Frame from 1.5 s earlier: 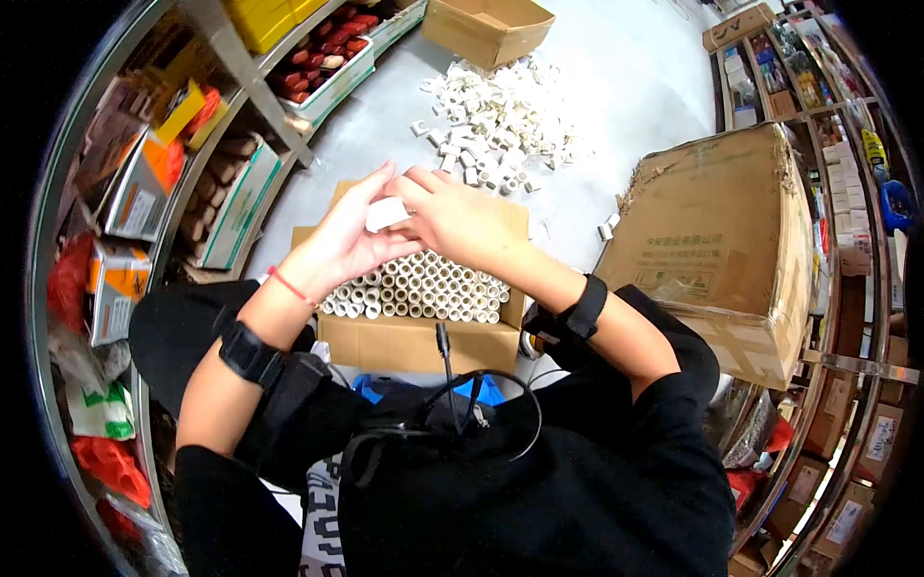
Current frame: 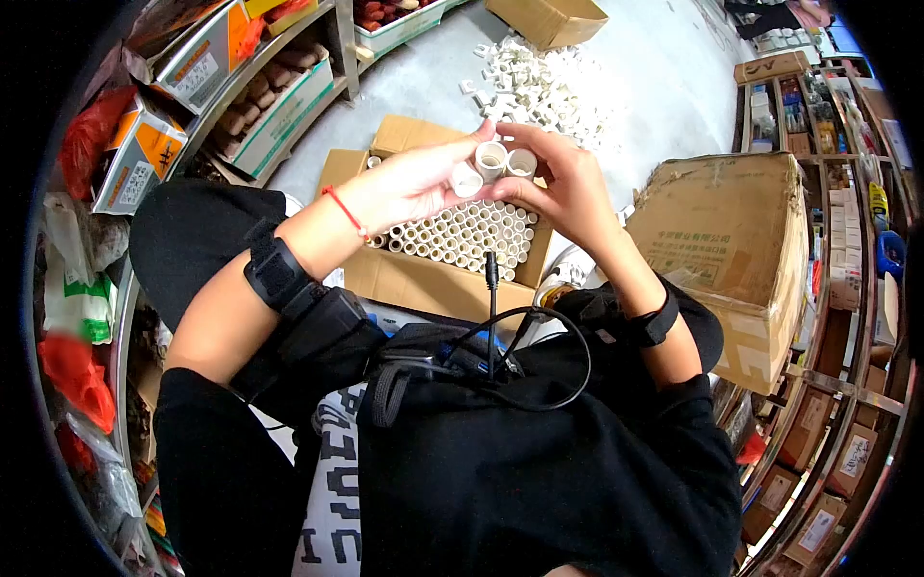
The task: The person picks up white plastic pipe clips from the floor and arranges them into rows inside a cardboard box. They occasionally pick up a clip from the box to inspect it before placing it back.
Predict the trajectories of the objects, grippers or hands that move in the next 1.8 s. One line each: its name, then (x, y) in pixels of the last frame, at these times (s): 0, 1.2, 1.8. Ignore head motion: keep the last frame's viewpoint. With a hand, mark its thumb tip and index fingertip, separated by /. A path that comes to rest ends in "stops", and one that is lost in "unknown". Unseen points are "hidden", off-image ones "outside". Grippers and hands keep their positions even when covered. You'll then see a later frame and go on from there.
white plastic pipe clip: (465, 180) (316, 68) (321, 72)
pair of white plastic pipe clips: (505, 160) (419, 186) (420, 202)
left hand: (483, 124)/(507, 157) (293, 21)/(338, 33) (301, 25)/(343, 38)
right hand: (496, 185)/(503, 135) (413, 194)/(423, 181) (408, 206)/(420, 197)

